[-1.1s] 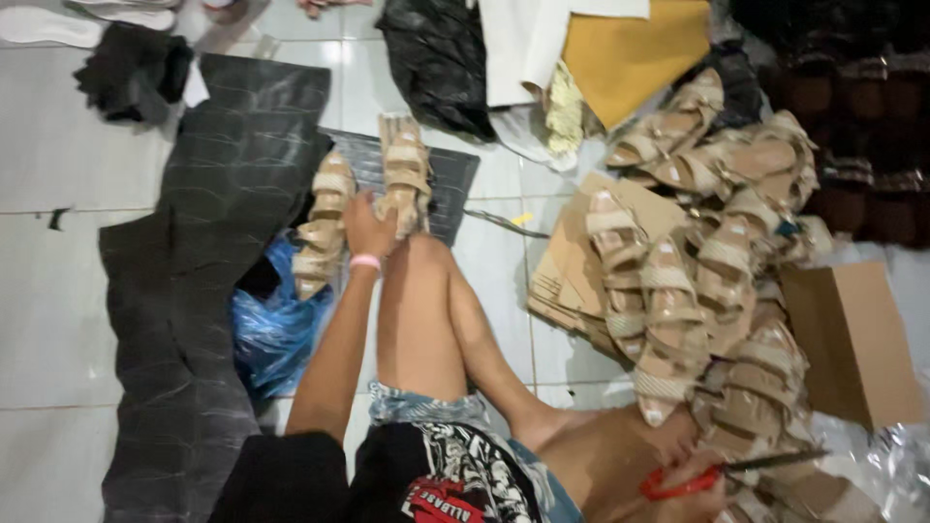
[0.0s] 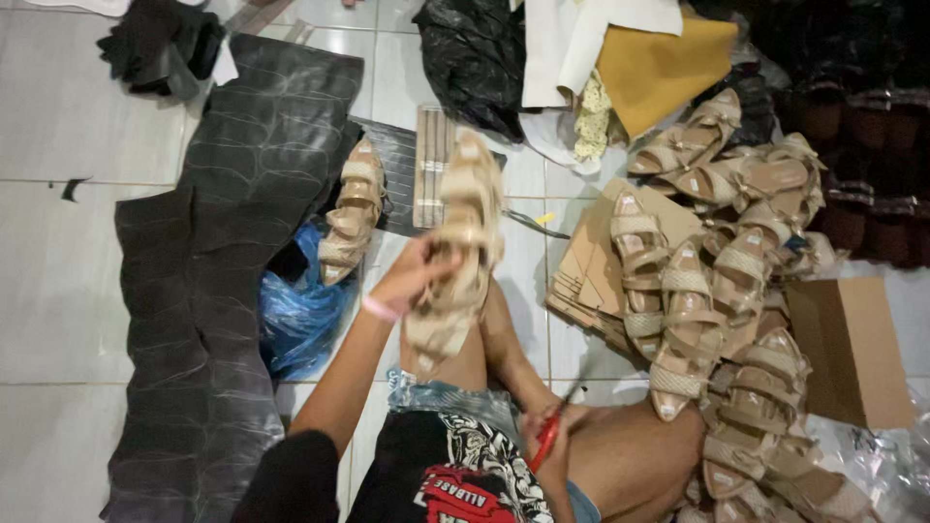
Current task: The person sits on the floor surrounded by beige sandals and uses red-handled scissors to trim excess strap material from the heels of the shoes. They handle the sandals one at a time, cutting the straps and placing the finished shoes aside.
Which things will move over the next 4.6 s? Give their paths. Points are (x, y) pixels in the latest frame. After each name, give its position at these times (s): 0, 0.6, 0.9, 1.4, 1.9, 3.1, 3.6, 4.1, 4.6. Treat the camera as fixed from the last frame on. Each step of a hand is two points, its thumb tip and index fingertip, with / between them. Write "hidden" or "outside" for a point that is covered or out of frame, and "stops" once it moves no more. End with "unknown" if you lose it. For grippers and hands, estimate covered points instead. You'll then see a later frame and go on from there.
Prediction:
red-handled scissors: (554, 421) (563, 343) (581, 345) (552, 333) (634, 377) (604, 415) (609, 419) (606, 426) (588, 449)
beige woven-strap sandal: (469, 203) (491, 354) (495, 354) (488, 352) (578, 335) (603, 339) (606, 343) (609, 345) (602, 334)
beige woven-strap sandal: (443, 308) (423, 426) (415, 428) (446, 353) (422, 363) stops
left hand: (459, 263)/(463, 239) (473, 389)/(480, 339) (447, 399)/(463, 354) (435, 347)/(440, 314) (578, 366)/(584, 310) (607, 354)/(605, 319) (609, 363)/(609, 326) (612, 366)/(612, 327) (603, 349)/(594, 307)
right hand: (487, 367)/(503, 344) (526, 349)/(542, 342) (535, 344)/(557, 338) (521, 333)/(543, 324) (586, 357)/(610, 358) (611, 431)/(580, 416) (607, 422)/(590, 428) (608, 432)/(587, 438) (615, 457)/(574, 433)

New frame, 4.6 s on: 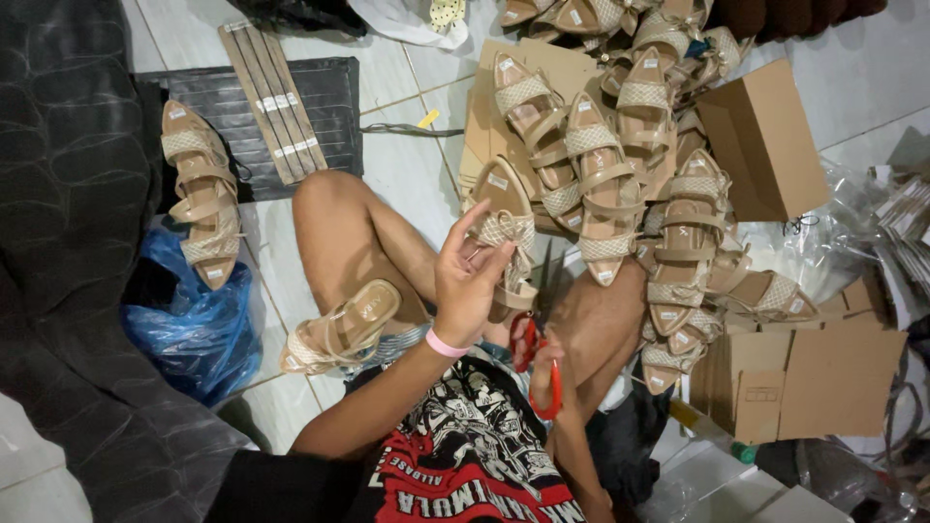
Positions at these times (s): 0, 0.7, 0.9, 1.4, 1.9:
left hand: (509, 249)/(488, 205) (527, 259)/(503, 215) stops
right hand: (558, 344)/(520, 330) (535, 335)/(521, 335) (534, 336)/(521, 338) (542, 346)/(519, 342) (532, 341)/(522, 343)

